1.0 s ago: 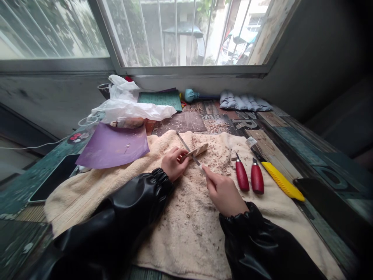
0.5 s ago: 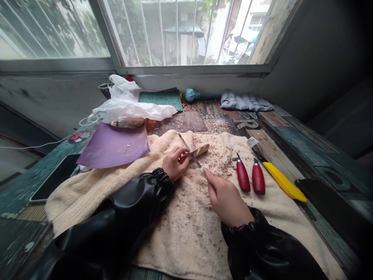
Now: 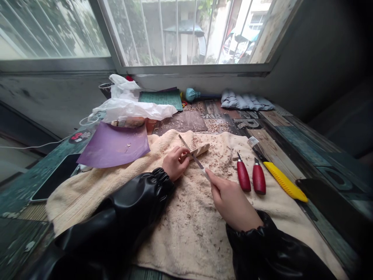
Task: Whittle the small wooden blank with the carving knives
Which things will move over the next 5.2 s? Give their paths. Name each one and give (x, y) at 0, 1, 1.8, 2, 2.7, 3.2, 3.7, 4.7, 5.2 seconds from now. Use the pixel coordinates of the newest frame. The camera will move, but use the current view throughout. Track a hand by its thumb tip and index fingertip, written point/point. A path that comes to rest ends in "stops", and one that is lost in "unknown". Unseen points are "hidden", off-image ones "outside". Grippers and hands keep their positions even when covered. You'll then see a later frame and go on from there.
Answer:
thin white-handled saw knife: (201, 167) (201, 167) (199, 162) (197, 161) (200, 167) (210, 176) (207, 170) (203, 170) (200, 167)
right hand: (215, 186)/(205, 169) (215, 185)/(204, 170) (212, 183)/(202, 168) (212, 182)/(202, 168) (218, 191)/(208, 175) (225, 197)/(216, 182) (227, 193)/(215, 178) (221, 196)/(211, 179) (216, 189)/(206, 173)

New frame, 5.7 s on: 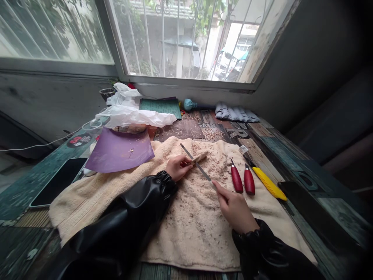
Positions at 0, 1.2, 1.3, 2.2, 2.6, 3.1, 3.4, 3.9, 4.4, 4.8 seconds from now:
thin white-handled saw knife: (205, 174) (205, 173) (205, 172) (196, 165) stops
right hand: (220, 193)/(210, 181) (220, 191)/(211, 180) (219, 188)/(210, 177) (205, 179)/(201, 168) (204, 181)/(200, 168) (205, 177)/(198, 177) (205, 178)/(197, 176) (207, 176)/(198, 177) (214, 186)/(220, 192) (215, 193)/(220, 199)

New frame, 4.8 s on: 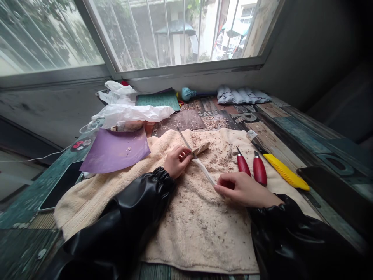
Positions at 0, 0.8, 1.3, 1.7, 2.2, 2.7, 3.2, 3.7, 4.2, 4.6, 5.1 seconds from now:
right hand: (217, 187)/(223, 194) (217, 187)/(223, 196) (216, 190)/(225, 195) (219, 185)/(226, 195) (234, 159)/(236, 160) (215, 183)/(220, 190) (217, 180)/(222, 188) (214, 185)/(218, 191) (215, 185)/(219, 190) (216, 183)/(221, 189) (216, 188)/(224, 194)

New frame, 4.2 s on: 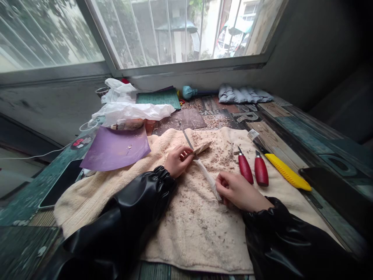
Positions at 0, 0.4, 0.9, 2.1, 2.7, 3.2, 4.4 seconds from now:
right hand: (216, 185)/(220, 189) (216, 183)/(222, 189) (216, 187)/(225, 193) (209, 178)/(205, 170) (209, 170)/(203, 168) (207, 169)/(213, 180) (214, 179)/(208, 167)

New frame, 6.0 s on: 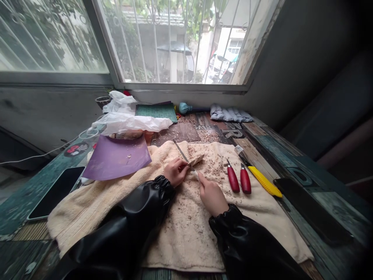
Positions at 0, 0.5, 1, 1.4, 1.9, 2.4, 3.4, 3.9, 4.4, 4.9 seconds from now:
thin white-handled saw knife: (192, 167) (194, 170) (198, 177) (192, 168) (197, 179) (200, 178) (200, 179) (200, 178) (198, 178) (196, 176)
right hand: (202, 184)/(198, 174) (205, 189)/(200, 177) (211, 202)/(205, 187) (202, 186)/(198, 175) (206, 203)/(204, 186) (211, 200)/(207, 197) (210, 203)/(210, 202) (213, 192)/(212, 199) (208, 192)/(207, 198) (206, 188)/(205, 195)

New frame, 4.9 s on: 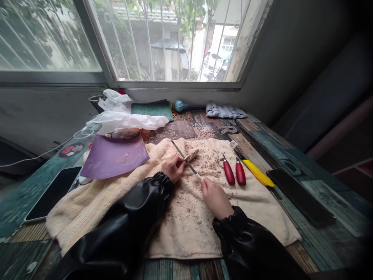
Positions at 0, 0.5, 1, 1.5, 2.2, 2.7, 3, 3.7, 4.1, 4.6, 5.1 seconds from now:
thin white-handled saw knife: (194, 171) (193, 170) (199, 177) (197, 177) (192, 165) (193, 166) (193, 166) (194, 164) stops
left hand: (186, 164)/(184, 165) (186, 164)/(184, 164) (185, 163)/(183, 161) (187, 165)/(185, 165) (185, 162)/(182, 161) (187, 162)/(185, 158) (188, 162)/(187, 158) (188, 163)/(187, 157) stops
right hand: (204, 182)/(203, 189) (201, 180)/(201, 186) (209, 188)/(208, 196) (206, 189)/(205, 194) (199, 170)/(199, 177) (200, 175)/(199, 179) (201, 175)/(201, 181) (202, 174)/(203, 180) (202, 174)/(203, 179) (202, 174)/(201, 175) (204, 172)/(203, 171)

